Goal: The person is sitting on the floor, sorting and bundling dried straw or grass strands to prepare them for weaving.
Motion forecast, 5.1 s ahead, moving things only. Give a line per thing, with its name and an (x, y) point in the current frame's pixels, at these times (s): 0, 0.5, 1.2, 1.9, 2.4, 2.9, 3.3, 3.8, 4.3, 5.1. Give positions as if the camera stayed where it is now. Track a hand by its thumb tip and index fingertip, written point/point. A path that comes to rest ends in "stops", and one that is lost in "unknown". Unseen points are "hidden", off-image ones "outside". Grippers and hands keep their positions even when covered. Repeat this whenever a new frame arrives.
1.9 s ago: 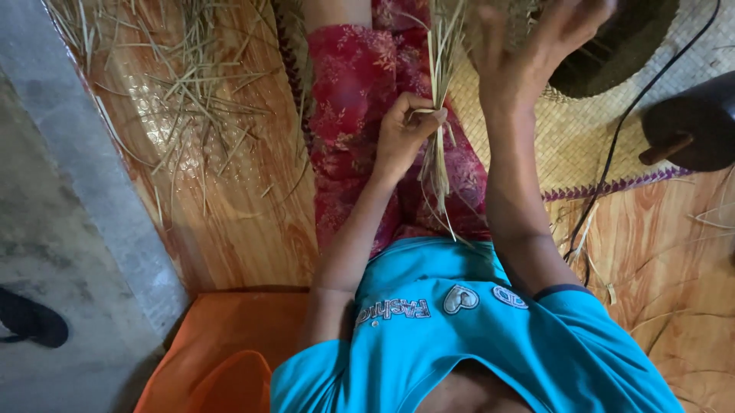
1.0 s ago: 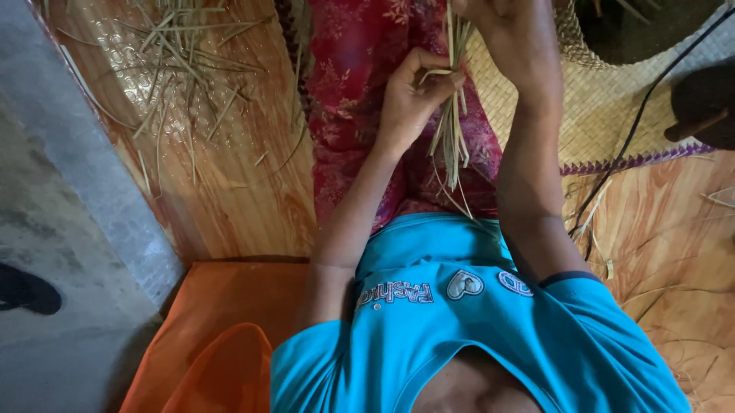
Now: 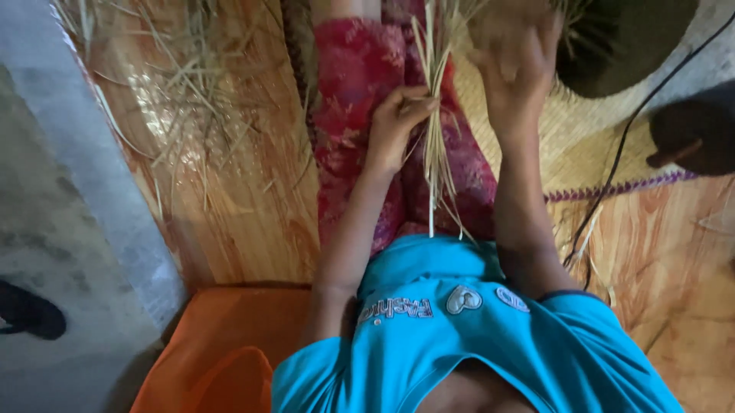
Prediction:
bundle of dried straw strands: (434, 106) (434, 101) (436, 118) (435, 121) (435, 120) (436, 113) (434, 114) (437, 103) (437, 105) (433, 127)
left hand: (431, 109)/(429, 93) (429, 103)/(422, 95) (430, 111)/(431, 99) (428, 117)/(445, 105) (434, 127)/(433, 122) (431, 120)/(429, 113) (428, 116)/(429, 107) (435, 108)/(434, 105) (438, 103)/(435, 101) (436, 125)/(435, 119)
right hand: (458, 55)/(481, 33) (436, 103)/(437, 98) (442, 116)/(451, 100) (437, 127)/(438, 120) (439, 113)/(448, 103) (443, 93)/(439, 92) (455, 91)/(454, 89) (447, 95)/(449, 94) (438, 101)/(440, 95) (441, 126)/(441, 123)

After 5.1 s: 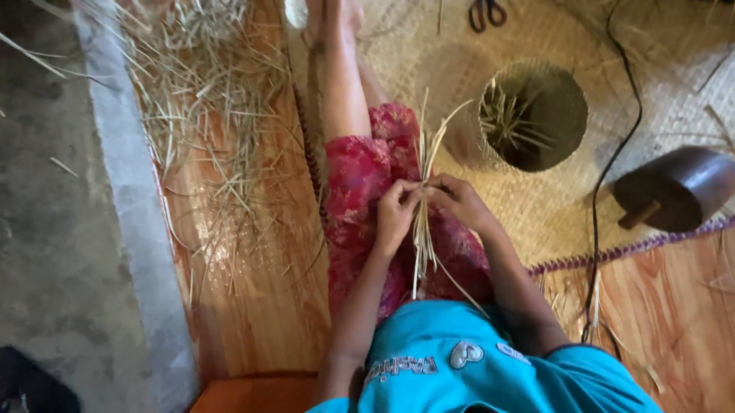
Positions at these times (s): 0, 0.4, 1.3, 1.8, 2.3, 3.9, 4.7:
bundle of dried straw strands: (423, 193) (425, 193) (418, 190) (421, 187) (390, 146) hidden (318, 247)
round woven basket: (527, 117) (527, 117) (527, 117) (527, 117) (527, 117) (256, 162) (155, 369)
left hand: (424, 190)/(423, 186) (424, 189)/(424, 186) (409, 185)/(409, 182) (411, 178)/(407, 175) (390, 146)/(377, 130) (247, 237)/(257, 229) (186, 371)/(185, 371)
right hand: (429, 192)/(429, 190) (427, 198)/(427, 188) (437, 202)/(434, 193) (441, 205)/(440, 192) (491, 185)/(504, 171) (586, 166)/(575, 163) (343, 274)/(332, 262)

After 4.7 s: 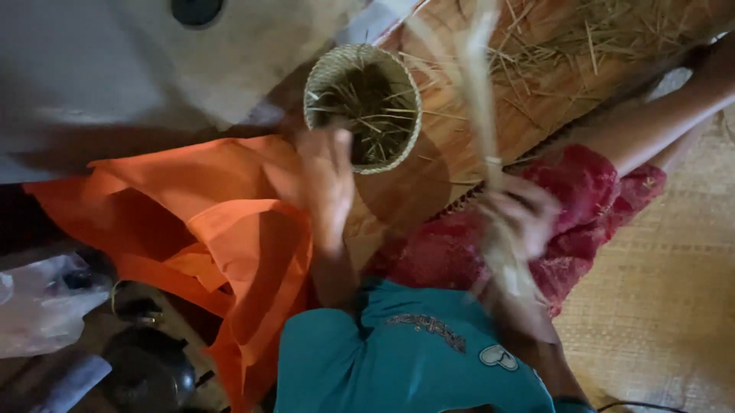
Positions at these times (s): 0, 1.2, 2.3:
bundle of dried straw strands: (493, 172) (306, 142) hidden
round woven basket: (363, 109) (331, 136) (435, 156)
left hand: (349, 135)/(340, 132) (338, 154)/(342, 154) (456, 141)/(463, 126)
right hand: (478, 208)/(488, 193) (382, 182)/(360, 166) (463, 191)/(462, 178)

